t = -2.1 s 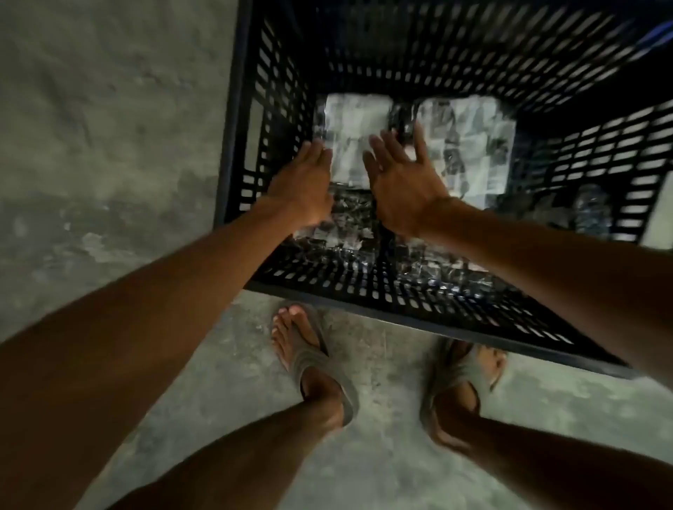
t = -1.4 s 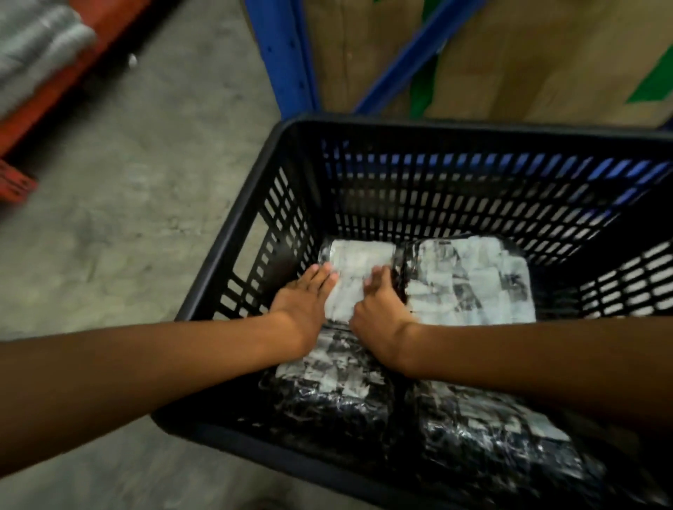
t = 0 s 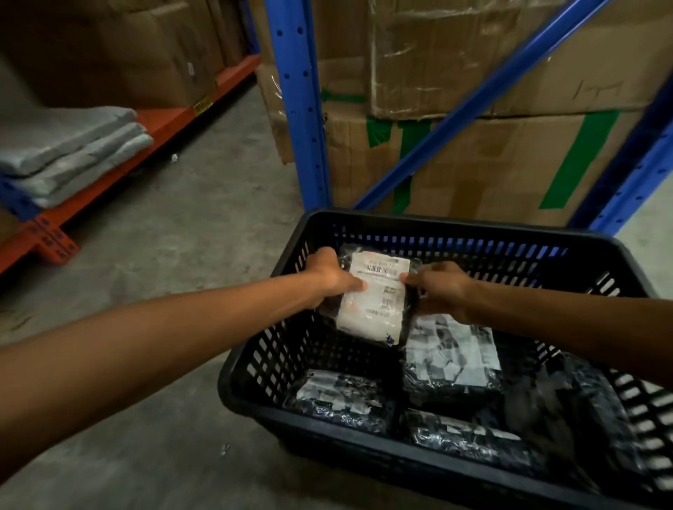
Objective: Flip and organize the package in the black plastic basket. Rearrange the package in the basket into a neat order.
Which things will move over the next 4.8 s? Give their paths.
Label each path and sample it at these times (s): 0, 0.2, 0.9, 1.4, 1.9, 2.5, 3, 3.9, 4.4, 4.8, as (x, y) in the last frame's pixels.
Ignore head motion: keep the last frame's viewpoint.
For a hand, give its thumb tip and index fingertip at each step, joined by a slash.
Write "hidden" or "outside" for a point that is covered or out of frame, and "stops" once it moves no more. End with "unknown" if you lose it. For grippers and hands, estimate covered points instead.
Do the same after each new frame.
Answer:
small black package with white label: (370, 297) (357, 312) (358, 325) stops
black package with barcode label: (342, 401) (342, 401) (342, 401) (342, 401) (342, 400) (355, 374) (363, 328) (364, 304) (382, 291) (382, 291)
large black package with white label: (452, 355) (452, 355) (452, 355) (452, 355) (452, 355) (452, 355) (452, 355) (452, 355) (442, 339) (445, 331)
left hand: (369, 284)/(349, 274) (353, 309)/(336, 294) (346, 322)/(334, 312) (345, 328)/(343, 325) (298, 412)/(303, 402) (338, 349)/(331, 353) (343, 315)/(336, 308) (345, 306)/(338, 276) (409, 386)/(421, 318) (419, 375)/(423, 307)
right hand: (400, 280)/(403, 279) (377, 292)/(391, 269) (383, 316)/(391, 302) (386, 322)/(380, 306) (364, 424)/(364, 404) (393, 347)/(378, 341) (397, 327)/(403, 303) (387, 294)/(408, 288) (474, 379)/(459, 331) (492, 356)/(458, 318)

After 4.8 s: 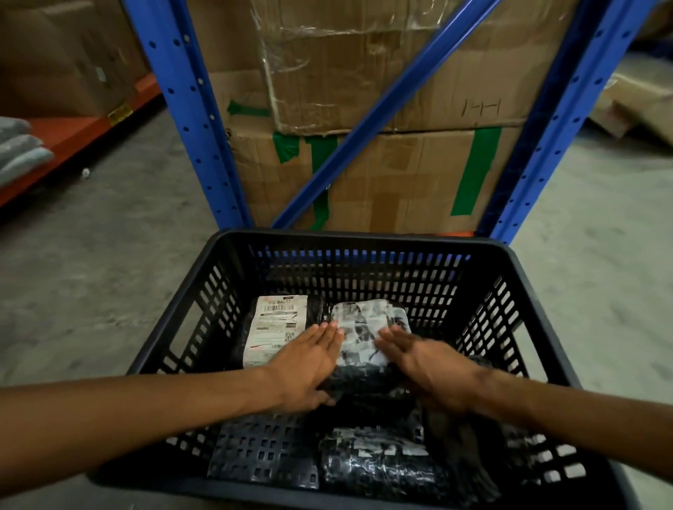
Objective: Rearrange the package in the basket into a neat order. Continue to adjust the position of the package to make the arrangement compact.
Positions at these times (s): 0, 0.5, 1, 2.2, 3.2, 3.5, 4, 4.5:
large black package with white label: (366, 345) (336, 374) (278, 325) stops
flat black package with white label: hidden hidden (370, 378) (379, 345) (390, 361) (382, 351) (371, 369) (371, 369)
black package with smudged label: (379, 463) (379, 463) (379, 463) (379, 463) (379, 463) (379, 463) (379, 463) (374, 422)
left hand: (339, 395)/(343, 323) (280, 300)/(295, 332) (259, 300)/(245, 293) (349, 378)/(363, 342) (377, 333)/(334, 309) (370, 345)/(344, 320) (361, 421)/(364, 387) (334, 403)/(337, 384)
right hand: (405, 367)/(374, 332) (352, 332)/(351, 326) (291, 299)/(305, 298) (406, 375)/(396, 354) (396, 352)/(401, 347) (382, 354)/(396, 342) (382, 411)/(381, 357) (405, 397)/(400, 379)

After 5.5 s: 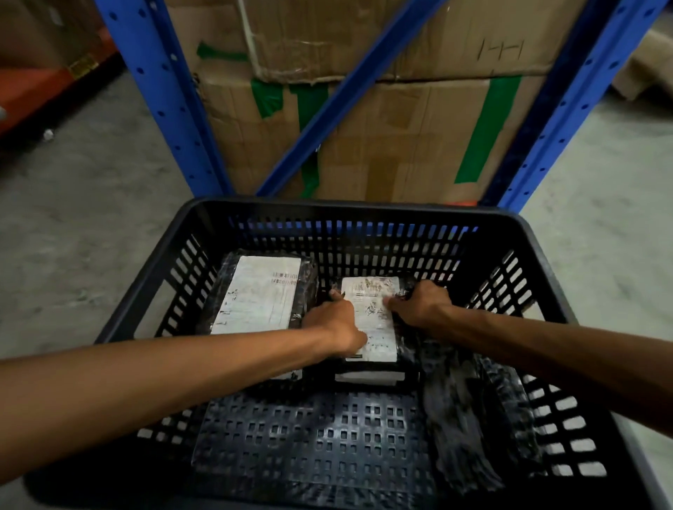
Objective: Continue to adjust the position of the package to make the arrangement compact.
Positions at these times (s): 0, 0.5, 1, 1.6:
black package with smudged label: (370, 319) (397, 326) stops
crinkled black plastic package: (475, 415) (475, 415) (467, 427) (448, 356)
left hand: (357, 331)/(334, 291) (416, 434)/(408, 400) outside/(500, 500) (381, 336)/(393, 347)
right hand: (383, 298)/(403, 311) (497, 381)/(456, 352) (500, 424)/(479, 406) (493, 293)/(480, 324)

